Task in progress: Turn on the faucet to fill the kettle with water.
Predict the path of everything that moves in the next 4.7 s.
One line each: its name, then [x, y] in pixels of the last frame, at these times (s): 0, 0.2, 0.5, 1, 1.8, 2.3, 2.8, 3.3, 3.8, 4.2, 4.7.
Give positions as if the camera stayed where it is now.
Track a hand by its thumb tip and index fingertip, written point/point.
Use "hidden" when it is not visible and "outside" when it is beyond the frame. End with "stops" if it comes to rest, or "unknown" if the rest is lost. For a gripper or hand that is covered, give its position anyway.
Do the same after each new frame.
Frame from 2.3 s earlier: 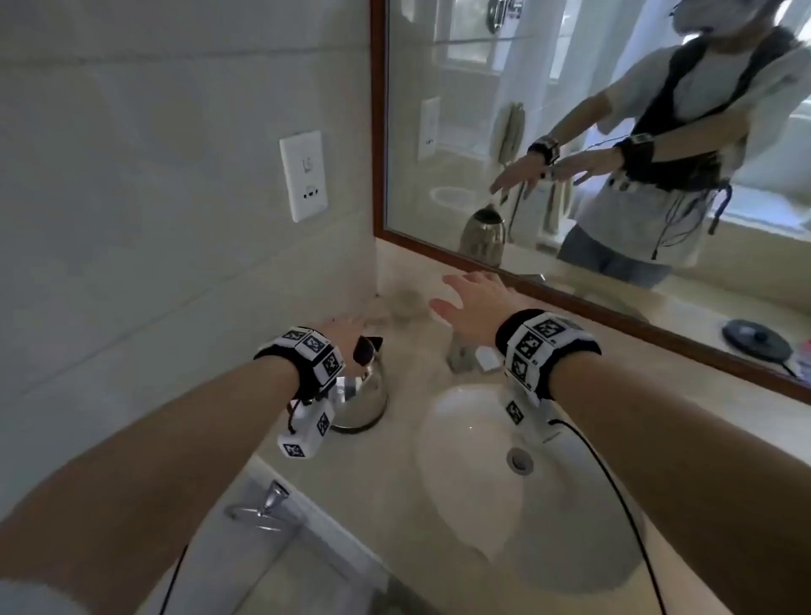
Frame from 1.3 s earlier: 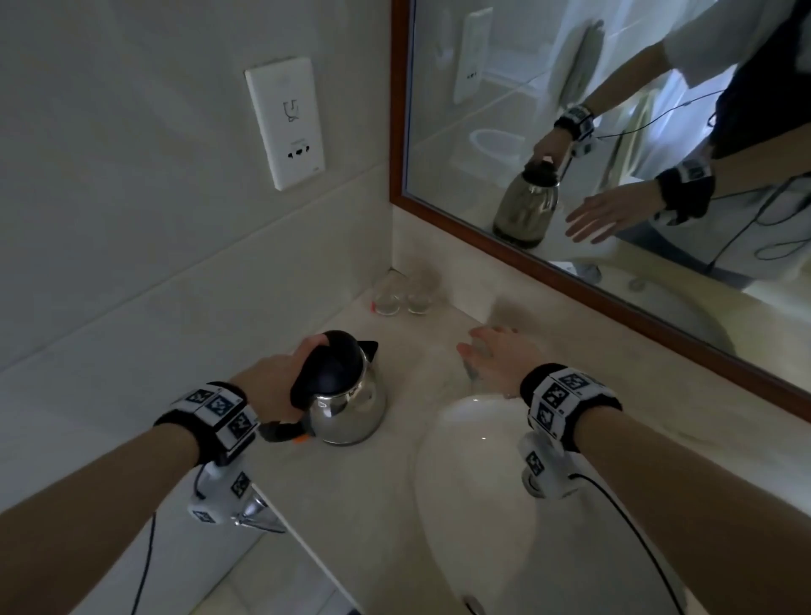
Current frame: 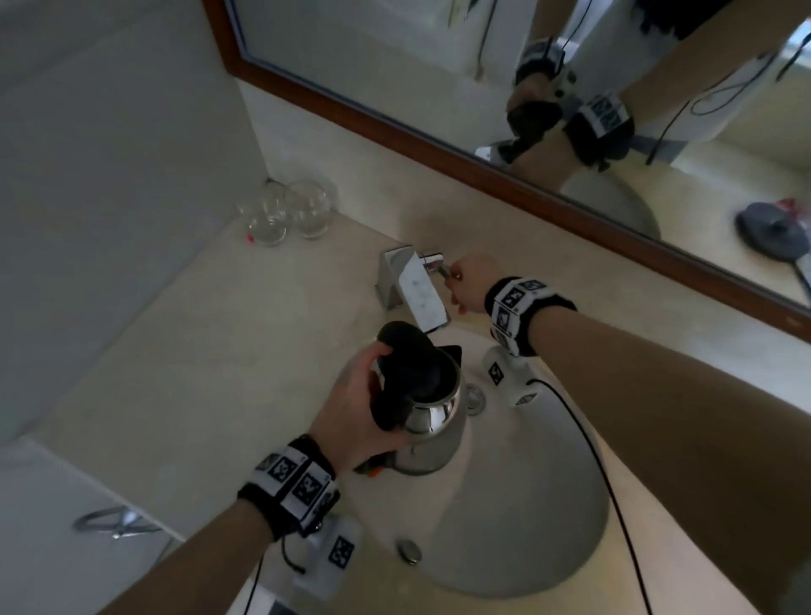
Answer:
stainless steel kettle with black lid: [421, 406] [430, 389] [427, 373] [435, 362] [431, 355] stops
left hand: [417, 431]/[398, 345] [415, 412]/[407, 332] [410, 393]/[395, 316] [417, 385]/[398, 309] [417, 379]/[396, 304] [421, 380]/[396, 304] [424, 375]/[396, 302] [420, 377]/[394, 305] stops
right hand: [447, 277]/[452, 293] [448, 277]/[452, 288] [453, 277]/[455, 284] [455, 273]/[458, 280] stops

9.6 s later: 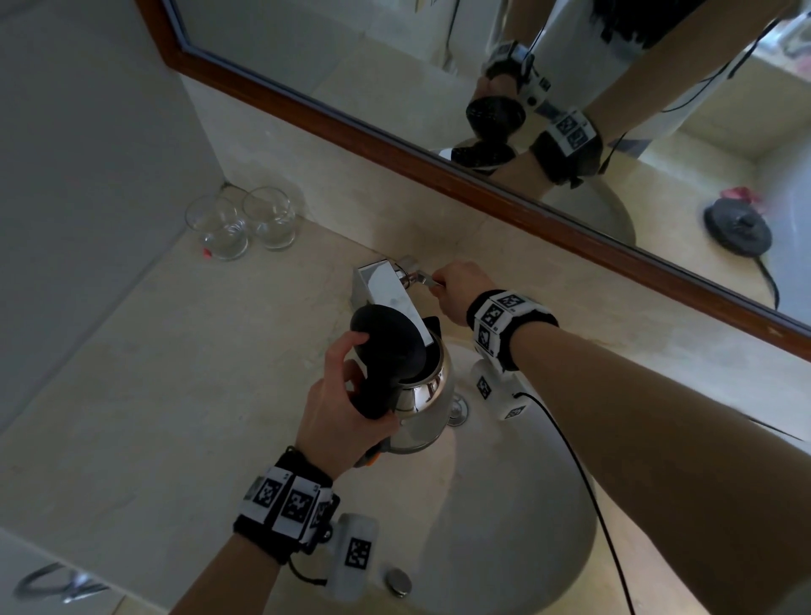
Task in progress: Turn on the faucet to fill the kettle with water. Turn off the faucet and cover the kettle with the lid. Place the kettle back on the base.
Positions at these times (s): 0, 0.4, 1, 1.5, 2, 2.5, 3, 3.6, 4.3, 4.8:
stainless steel kettle with black lid: [408, 385] [407, 383] [395, 406] [406, 402] [419, 425] [494, 469] [580, 467] outside outside outside
left hand: [393, 408]/[370, 338] [394, 405]/[366, 333] [396, 423]/[365, 350] [406, 424]/[367, 346] [404, 473]/[389, 401] [470, 506]/[464, 434] [524, 492]/[570, 383] [715, 589]/[783, 535] outside outside
right hand: [437, 284]/[439, 296] [434, 287]/[440, 299] [384, 374]/[365, 331] [414, 405]/[392, 359] [440, 449]/[408, 415] [498, 448]/[472, 394] [618, 519]/[610, 388] outside outside outside

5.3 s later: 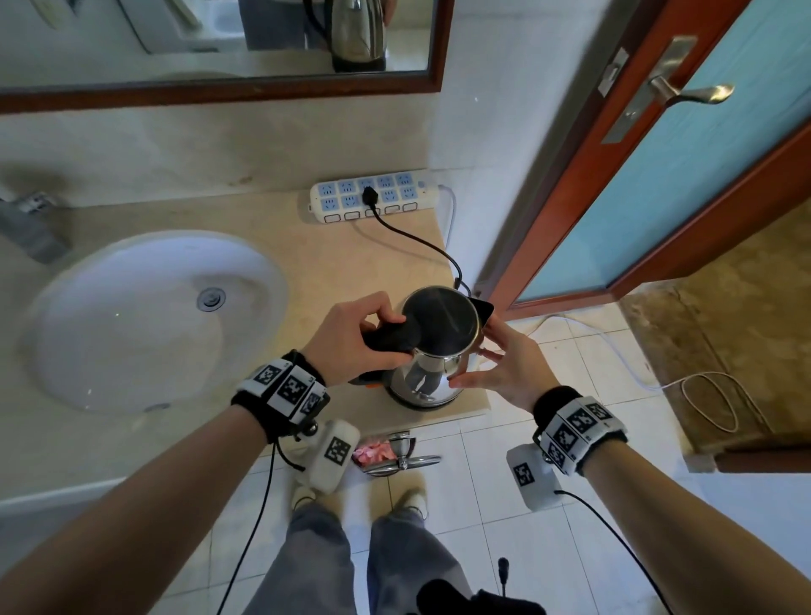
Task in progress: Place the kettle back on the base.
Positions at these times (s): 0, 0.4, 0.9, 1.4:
left hand: [404, 358]/[389, 329] [403, 359]/[388, 330] [402, 358]/[390, 325] [385, 372]/[391, 314]
right hand: [450, 388]/[462, 309] [449, 387]/[459, 307] [448, 381]/[459, 301] [442, 417]/[453, 422]

